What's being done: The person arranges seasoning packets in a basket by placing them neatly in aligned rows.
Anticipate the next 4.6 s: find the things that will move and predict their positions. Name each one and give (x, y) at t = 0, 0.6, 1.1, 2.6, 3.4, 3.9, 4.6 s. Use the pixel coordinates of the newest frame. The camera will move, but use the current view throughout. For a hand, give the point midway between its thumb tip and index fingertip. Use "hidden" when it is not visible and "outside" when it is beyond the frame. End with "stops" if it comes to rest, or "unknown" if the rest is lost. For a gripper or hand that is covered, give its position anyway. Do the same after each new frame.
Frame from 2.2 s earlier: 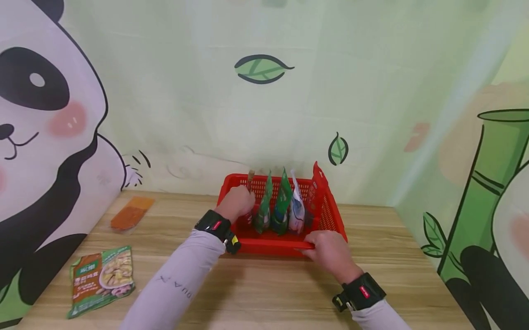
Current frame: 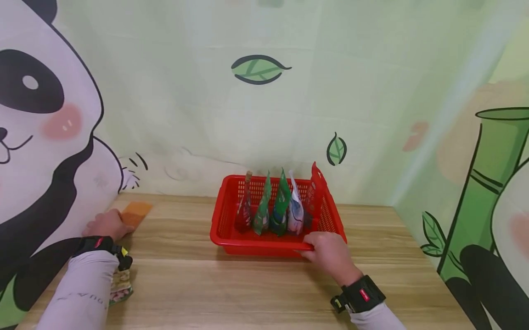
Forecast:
clear packet of orange seasoning powder: (131, 216) (130, 216) (135, 219) (186, 205) (246, 215) (270, 221) (275, 214)
left hand: (133, 221) (131, 222) (135, 220) (186, 202) (241, 216) (262, 225) (256, 214)
right hand: (294, 243) (294, 243) (294, 243) (295, 242) (270, 229) (264, 220) (267, 219)

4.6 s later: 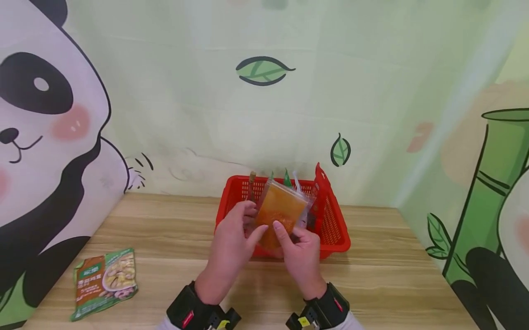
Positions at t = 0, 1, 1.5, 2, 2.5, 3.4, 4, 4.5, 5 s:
clear packet of orange seasoning powder: (279, 214) (262, 210) (251, 219) (232, 208) (229, 201) (239, 206) (238, 209) (238, 209) (238, 203)
left hand: (260, 214) (271, 210) (251, 208) (229, 193) (230, 179) (238, 186) (239, 194) (240, 198) (228, 193)
right hand: (270, 219) (255, 227) (270, 235) (291, 246) (299, 246) stops

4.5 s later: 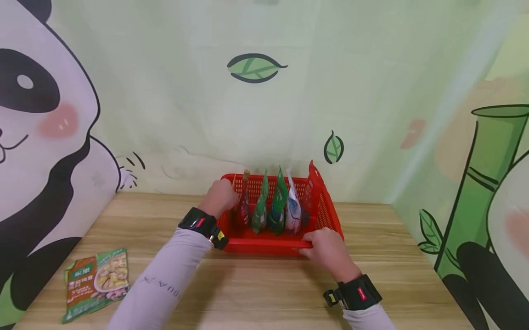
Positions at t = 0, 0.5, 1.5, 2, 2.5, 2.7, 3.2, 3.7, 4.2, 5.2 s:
green and brown soup seasoning packet: (97, 283) (97, 283) (97, 283) (104, 280) (100, 282) (99, 282) (98, 282) (99, 284) (111, 273) (181, 247)
left hand: (234, 197) (222, 192) (111, 264) (97, 270) (95, 279) (97, 279) (87, 272) (91, 275) (109, 251) (180, 232)

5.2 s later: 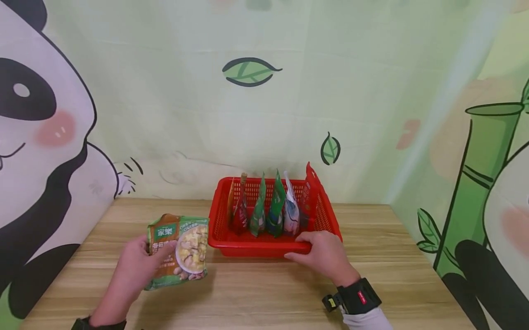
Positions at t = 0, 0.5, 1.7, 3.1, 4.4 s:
green and brown soup seasoning packet: (178, 251) (224, 252) (256, 240) (250, 226) (218, 232)
left hand: (178, 236) (224, 234) (235, 225) (256, 220) (221, 216)
right hand: (285, 244) (272, 232) (255, 238) (241, 239) (294, 244)

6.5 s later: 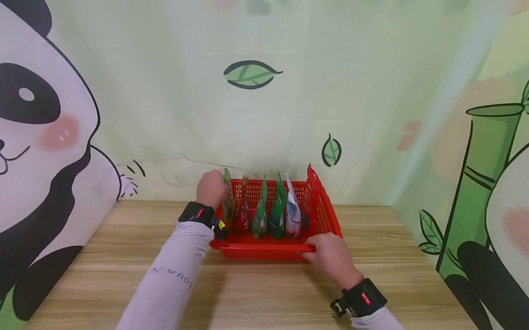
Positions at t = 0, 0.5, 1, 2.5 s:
left hand: (226, 186) (224, 188) (227, 192) (227, 201)

